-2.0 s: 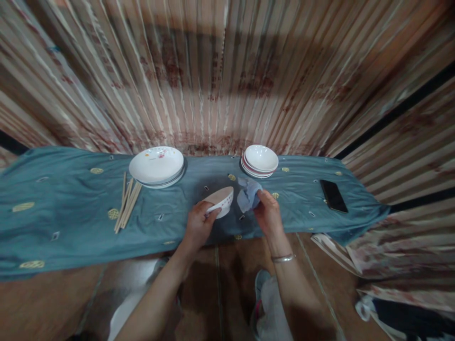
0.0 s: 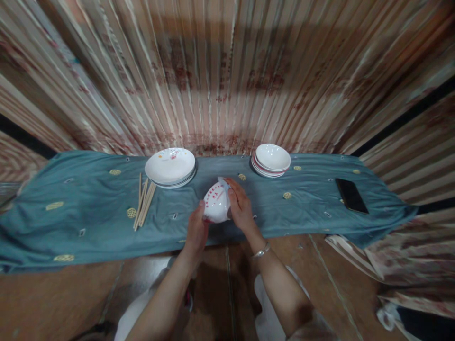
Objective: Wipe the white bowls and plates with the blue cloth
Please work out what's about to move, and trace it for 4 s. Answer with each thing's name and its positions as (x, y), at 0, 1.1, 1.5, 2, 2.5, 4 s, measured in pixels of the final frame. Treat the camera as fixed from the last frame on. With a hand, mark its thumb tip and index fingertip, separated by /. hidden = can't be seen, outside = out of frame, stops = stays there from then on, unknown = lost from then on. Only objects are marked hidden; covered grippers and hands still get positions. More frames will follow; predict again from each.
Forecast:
blue cloth: (224, 183) (233, 187) (234, 194) (236, 200) (226, 202) (232, 194)
white bowl with red flowers: (217, 202) (217, 200) (216, 203) (216, 202) (216, 200) (233, 201)
left hand: (205, 199)/(214, 199) (200, 196)/(210, 193) (199, 197)/(210, 192) (202, 196)/(212, 191) (207, 194)/(216, 189) (225, 202)/(232, 210)
right hand: (231, 190)/(223, 181) (237, 191)/(231, 187) (238, 195)/(230, 188) (230, 210)/(236, 195) (218, 230)/(225, 204) (236, 208)/(230, 190)

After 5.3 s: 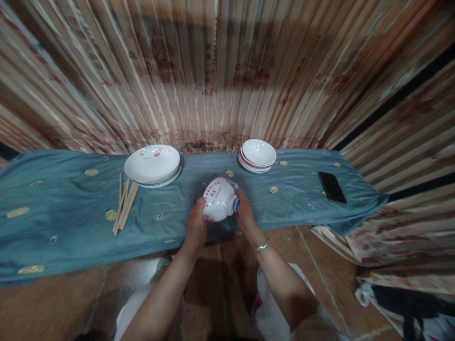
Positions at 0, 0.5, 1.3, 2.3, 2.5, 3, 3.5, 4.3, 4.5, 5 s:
blue cloth: (235, 200) (225, 210) (214, 199) (238, 201) (236, 202) (235, 203) stops
white bowl with red flowers: (219, 199) (210, 201) (205, 200) (221, 200) (220, 200) (217, 199) (215, 200) (216, 200) (215, 201) (220, 200)
left hand: (205, 197)/(213, 199) (194, 194)/(204, 190) (193, 197)/(204, 190) (211, 197)/(218, 201) unknown
right hand: (237, 189)/(228, 185) (229, 198)/(226, 189) (212, 219)/(214, 198) (240, 191)/(232, 191) (239, 194)/(231, 199) (236, 200)/(232, 191) (235, 204)/(227, 195) (238, 204)/(229, 193) (236, 203)/(228, 193) (237, 203)/(230, 189)

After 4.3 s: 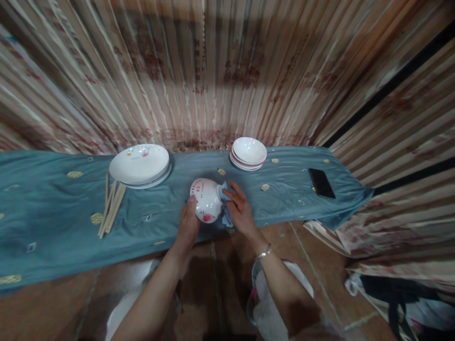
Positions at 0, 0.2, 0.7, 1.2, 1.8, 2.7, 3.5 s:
blue cloth: (225, 204) (225, 205) (224, 205) (232, 211) (237, 205) (224, 198) (234, 200)
white bowl with red flowers: (205, 200) (205, 200) (210, 199) (223, 205) (214, 205) (207, 194) (215, 192)
left hand: (194, 195)/(203, 194) (195, 195)/(204, 194) (203, 195)/(210, 201) (225, 208)/(225, 214) (201, 193)/(208, 197) (196, 192)/(203, 187) (214, 193)/(218, 193)
right hand: (228, 202)/(220, 192) (227, 202)/(218, 192) (227, 202)/(219, 188) (228, 188)/(219, 179) (228, 184)/(223, 190) (223, 200)/(228, 186) (233, 203)/(234, 190)

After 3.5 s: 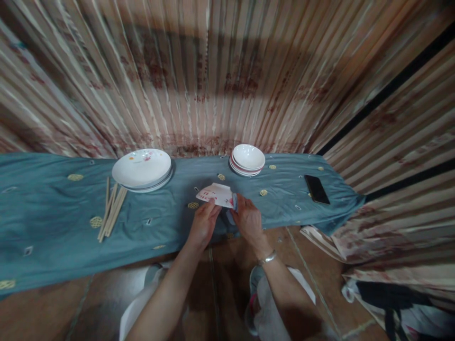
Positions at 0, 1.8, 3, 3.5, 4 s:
blue cloth: (234, 205) (262, 170) (188, 194) (173, 178) (172, 177)
white bowl with red flowers: (216, 196) (249, 154) stops
left hand: (217, 197)/(220, 197) (239, 159)/(239, 155) unknown
right hand: (233, 208)/(234, 195) (260, 159)/(263, 164) (188, 184)/(181, 179) (167, 170)/(165, 168) (169, 169)/(166, 164)

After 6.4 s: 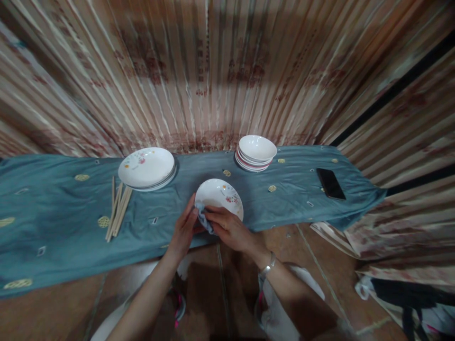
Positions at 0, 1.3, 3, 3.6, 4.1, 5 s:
blue cloth: (204, 217) (222, 188) (211, 224) (208, 204) (220, 196) (222, 220)
right hand: (211, 223)/(196, 218) (220, 200)/(219, 190) (218, 226)/(203, 223) (218, 219)/(204, 201) (226, 212)/(218, 194) (233, 224)/(220, 222)

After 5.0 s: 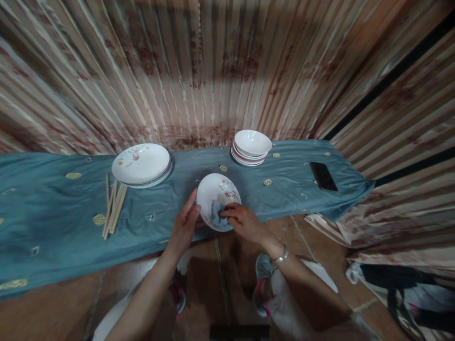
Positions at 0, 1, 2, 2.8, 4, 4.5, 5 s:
blue cloth: (219, 214) (207, 200) (216, 207) (209, 191) (234, 192) (225, 224) (209, 212)
right hand: (230, 217)/(217, 216) (219, 215)/(205, 199) (226, 218)/(214, 207) (212, 210)/(205, 186) (242, 204)/(235, 203) (230, 226)/(216, 226) (211, 213)/(204, 206)

